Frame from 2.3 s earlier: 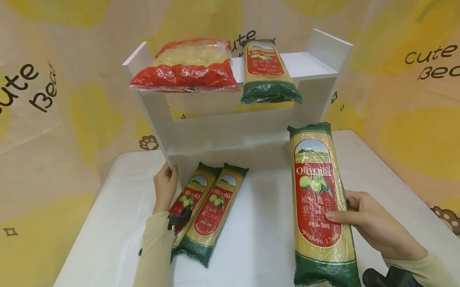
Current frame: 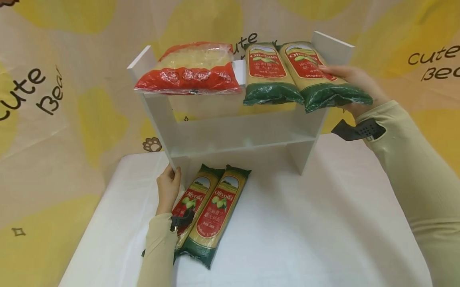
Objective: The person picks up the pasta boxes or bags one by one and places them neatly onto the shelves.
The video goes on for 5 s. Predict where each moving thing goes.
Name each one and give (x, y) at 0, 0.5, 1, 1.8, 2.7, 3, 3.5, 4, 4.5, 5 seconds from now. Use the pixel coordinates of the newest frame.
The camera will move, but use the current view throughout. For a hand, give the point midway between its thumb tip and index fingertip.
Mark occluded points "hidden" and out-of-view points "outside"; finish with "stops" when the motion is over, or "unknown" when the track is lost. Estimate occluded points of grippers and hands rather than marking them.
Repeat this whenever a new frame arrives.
green and gold spaghetti bag: (315, 72) (315, 70) (314, 68) (307, 61) stops

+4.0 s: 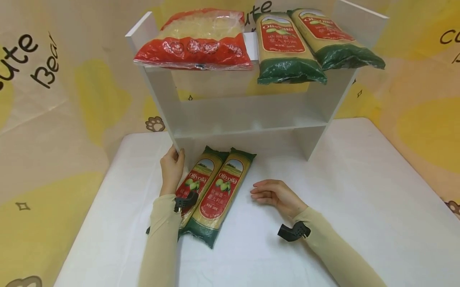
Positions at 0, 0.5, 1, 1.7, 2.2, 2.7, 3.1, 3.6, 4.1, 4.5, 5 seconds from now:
green and gold spaghetti bag: (219, 194) (219, 194) (219, 194) (219, 194) (219, 193) (217, 192) (215, 194) (219, 197) (233, 208) (238, 208) (241, 201)
right hand: (253, 187) (241, 190) (236, 191) (226, 192) (225, 190) (218, 190) (213, 191) (217, 193) (231, 206) (239, 203) (241, 198)

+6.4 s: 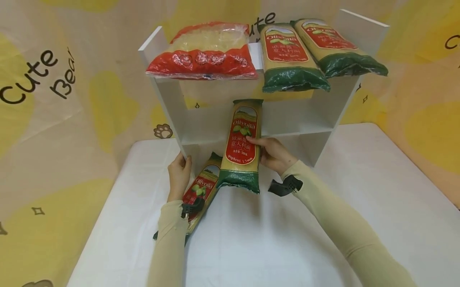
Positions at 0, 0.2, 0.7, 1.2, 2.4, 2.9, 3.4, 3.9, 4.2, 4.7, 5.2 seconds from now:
green and gold spaghetti bag: (243, 142) (243, 140) (243, 140) (242, 136) (236, 128) (230, 127) stops
right hand: (245, 137) (246, 132) (244, 139) (244, 147) (239, 143) (232, 143) (241, 159) (231, 182) (223, 186) (213, 192) (205, 193)

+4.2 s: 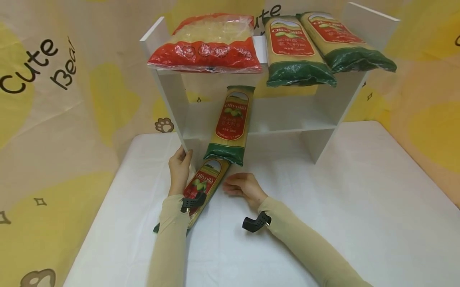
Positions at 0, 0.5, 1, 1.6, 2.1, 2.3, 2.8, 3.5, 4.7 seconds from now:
green and gold spaghetti bag: (196, 189) (196, 189) (196, 189) (199, 191) (237, 208) (242, 208) (243, 207) (263, 208) (307, 163)
right hand: (224, 181) (213, 188) (205, 188) (209, 189) (248, 195) (252, 195) (247, 192) (267, 192) (313, 145)

